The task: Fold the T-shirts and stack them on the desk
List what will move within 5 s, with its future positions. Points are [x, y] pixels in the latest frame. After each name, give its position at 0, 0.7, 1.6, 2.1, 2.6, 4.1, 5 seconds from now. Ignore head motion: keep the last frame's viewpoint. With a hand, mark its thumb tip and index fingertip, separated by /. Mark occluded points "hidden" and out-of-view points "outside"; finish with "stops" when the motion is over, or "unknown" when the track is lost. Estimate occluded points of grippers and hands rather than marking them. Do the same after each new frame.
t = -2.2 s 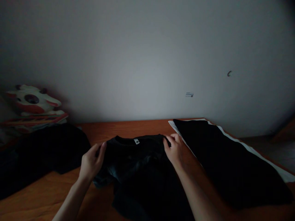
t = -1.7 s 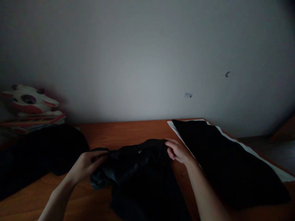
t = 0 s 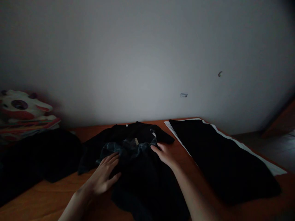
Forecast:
black T-shirt with blue-grey patterned band: [135, 161] [138, 159] [135, 159] [136, 159] [135, 158] [136, 155] [132, 158]
left hand: [120, 172]/[123, 159] [109, 152]/[113, 149] [92, 154]/[83, 155] [84, 148]/[82, 147] unknown
right hand: [153, 145]/[153, 149] [163, 144]/[164, 151] [169, 141]/[169, 140] [166, 140]/[164, 137] [171, 139]/[174, 129] [156, 142]/[157, 150] [147, 158]/[151, 158]

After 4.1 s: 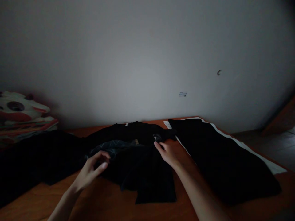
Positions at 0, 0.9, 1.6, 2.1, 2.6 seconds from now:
black T-shirt with blue-grey patterned band: [134, 156] [130, 160] [128, 155] [128, 160] [128, 167]
left hand: [107, 162]/[110, 160] [105, 150]/[103, 151] [114, 168]/[112, 158] unknown
right hand: [155, 143]/[155, 151] [145, 159]/[150, 158] [144, 163]/[147, 162] unknown

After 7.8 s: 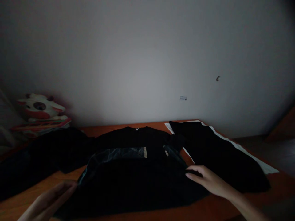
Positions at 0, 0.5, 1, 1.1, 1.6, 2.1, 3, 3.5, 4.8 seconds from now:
black T-shirt with blue-grey patterned band: [134, 167] [133, 174] [132, 171] [133, 170] [134, 170] [133, 170] [136, 168] [138, 166] [138, 166]
right hand: [187, 174]/[184, 172] [169, 170]/[167, 169] [135, 151]/[133, 152] [135, 151]/[133, 152] [132, 144]/[135, 150] [134, 143]/[134, 144] [132, 144]/[131, 141] [121, 155]/[122, 151] [137, 141]/[137, 141]

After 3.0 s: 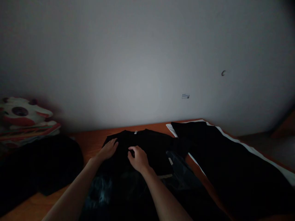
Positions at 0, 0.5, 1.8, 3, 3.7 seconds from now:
left hand: [115, 145]/[118, 141] [114, 151]/[118, 146] [126, 160]/[126, 155] [127, 159]/[125, 150] [130, 153]/[127, 147]
right hand: [130, 152]/[128, 148] [117, 168]/[118, 161] [136, 148]/[135, 148] [165, 149]/[163, 142] [169, 164]/[162, 157]

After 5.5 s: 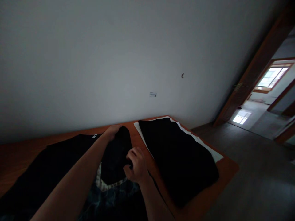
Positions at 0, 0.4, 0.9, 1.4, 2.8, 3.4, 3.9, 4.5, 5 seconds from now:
black T-shirt with blue-grey patterned band: [90, 187] [87, 189] [84, 191] [83, 192] [77, 202] [76, 203] [75, 203] [81, 202] [78, 202]
right hand: [125, 165]/[126, 162] [128, 164]/[125, 155] [129, 166]/[124, 157] [123, 173]/[122, 165] [118, 167]/[119, 157] [114, 174]/[115, 162] [112, 172]/[115, 161] [118, 165]/[121, 154] [112, 170]/[115, 155]

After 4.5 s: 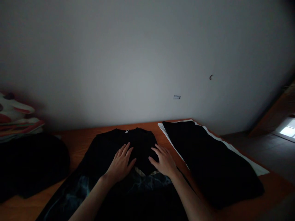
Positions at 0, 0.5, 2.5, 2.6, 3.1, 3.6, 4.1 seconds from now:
black T-shirt with blue-grey patterned band: [125, 179] [123, 179] [119, 191] [121, 194] [128, 189] [121, 186] [122, 184]
left hand: [133, 159]/[132, 148] [109, 171]/[110, 158] outside outside outside outside/[58, 206] outside/[64, 207]
right hand: [150, 157]/[151, 148] [147, 160]/[146, 148] [186, 195]/[187, 179] [184, 192]/[185, 179] [191, 185]/[188, 180] [183, 199]/[178, 191] [180, 178]/[175, 166]

